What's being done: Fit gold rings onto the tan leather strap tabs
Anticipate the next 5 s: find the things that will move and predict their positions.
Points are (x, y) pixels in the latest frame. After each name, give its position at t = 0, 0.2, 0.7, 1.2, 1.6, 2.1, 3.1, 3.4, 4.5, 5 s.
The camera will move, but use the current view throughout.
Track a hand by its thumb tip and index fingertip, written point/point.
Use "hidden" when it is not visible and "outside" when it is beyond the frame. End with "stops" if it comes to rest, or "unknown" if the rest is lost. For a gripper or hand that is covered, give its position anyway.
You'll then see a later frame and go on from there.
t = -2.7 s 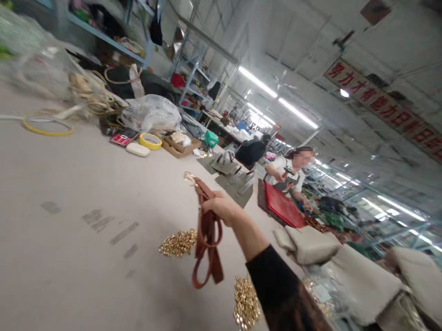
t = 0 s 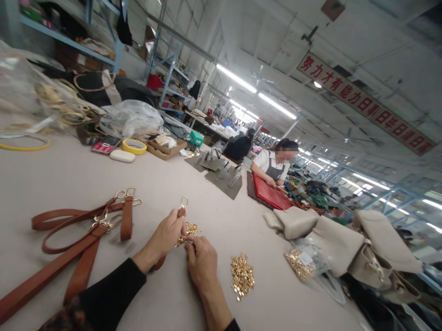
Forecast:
tan leather strap with gold clasp: (171, 234) (173, 226) (181, 228) (189, 229) (180, 248) (174, 238) (183, 253) (183, 256) (191, 247) (181, 265)
right hand: (190, 247)/(185, 240) (187, 243)/(184, 240) (184, 247)/(186, 245) (192, 250)/(188, 248) (208, 237)/(204, 244) (196, 254)/(187, 251) (207, 236)/(204, 238) (200, 243)/(198, 241) (201, 246)/(207, 246) (238, 257)/(234, 246)

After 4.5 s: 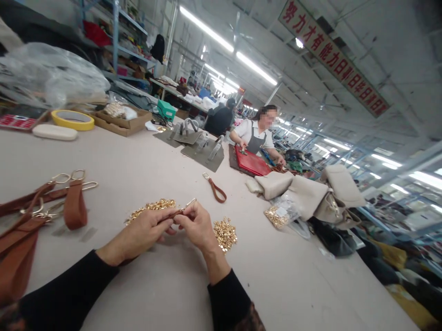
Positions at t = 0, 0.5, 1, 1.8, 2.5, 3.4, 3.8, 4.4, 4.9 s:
tan leather strap with gold clasp: (164, 221) (155, 239) (156, 243) (160, 243) (160, 244) (161, 244) (167, 240) (169, 236) (169, 236)
left hand: (177, 220)/(185, 213) (177, 213)/(183, 212) (181, 218)/(180, 220) (183, 218)/(181, 223) (184, 219)/(186, 225) stops
right hand: (175, 218)/(183, 217) (220, 221)/(216, 213) (220, 220)/(213, 215) (192, 218)/(190, 220) (185, 225)/(175, 231) (185, 224)/(175, 228) (189, 219)/(186, 216) (188, 220)/(187, 220) (187, 220)/(187, 220)

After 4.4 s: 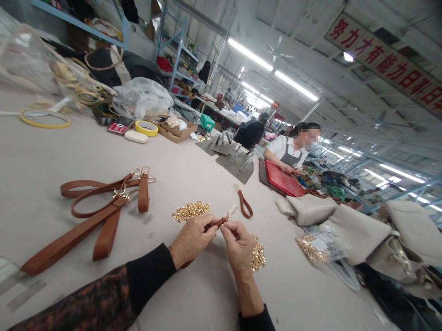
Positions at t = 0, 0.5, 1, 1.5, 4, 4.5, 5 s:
tan leather strap with gold clasp: (207, 237) (206, 238) (206, 241) (208, 238) hidden hidden outside

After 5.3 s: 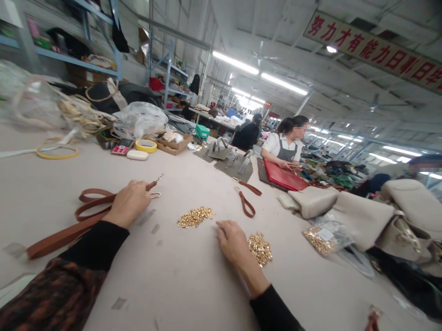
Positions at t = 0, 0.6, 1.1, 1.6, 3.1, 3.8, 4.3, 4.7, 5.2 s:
tan leather strap with gold clasp: (145, 189) (177, 218) (208, 235) (209, 249) (209, 248) (205, 252) (207, 264) (207, 264) (211, 264)
left hand: (148, 192)/(151, 192) (196, 206)/(194, 202) (226, 223)/(227, 220) (224, 241)/(229, 241) (225, 244)/(229, 253) (221, 227)/(221, 241) (230, 248)/(228, 254) (230, 247)/(229, 254) (228, 247)/(233, 253)
right hand: (221, 230)/(217, 223) (209, 228)/(204, 231) (228, 237)/(229, 239) (232, 238)/(230, 236) (227, 243)/(232, 241) (262, 256)/(262, 248) (262, 270)/(255, 269) (247, 260)/(244, 263) (237, 251)/(233, 253)

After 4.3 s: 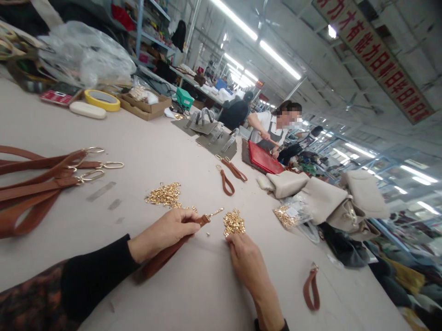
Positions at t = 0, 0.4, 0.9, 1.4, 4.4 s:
tan leather strap with gold clasp: (176, 244) (175, 243) (177, 243) (183, 245) (308, 296)
left hand: (204, 227)/(202, 232) (204, 226)/(203, 232) (202, 226)/(207, 231) (205, 227)/(211, 231) (117, 180)/(117, 181)
right hand: (234, 244)/(228, 243) (221, 238)/(218, 241) (211, 230)/(206, 232) (213, 229)/(210, 232) (207, 237)/(204, 245)

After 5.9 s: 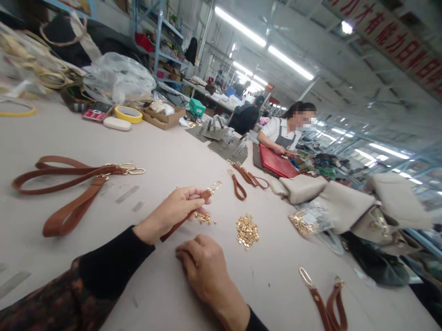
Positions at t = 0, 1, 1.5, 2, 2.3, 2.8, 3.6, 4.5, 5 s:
tan leather strap with gold clasp: (185, 213) (202, 232) (202, 235) (203, 234) (206, 232) (197, 229) (201, 236) (203, 242) (204, 245)
left hand: (209, 201)/(209, 196) (222, 230)/(226, 229) (221, 234)/(228, 235) (220, 234)/(227, 242) (225, 229)/(228, 226) (217, 209)/(218, 223) (222, 225)/(221, 232) (220, 229)/(225, 235) (222, 232)/(225, 239)
right hand: (181, 255)/(177, 254) (222, 229)/(222, 228) (220, 231)/(219, 232) (220, 233)/(227, 236) (227, 229)/(235, 229) (252, 249)/(249, 238) (248, 245)/(242, 243) (229, 237)/(227, 237) (230, 235)/(229, 238)

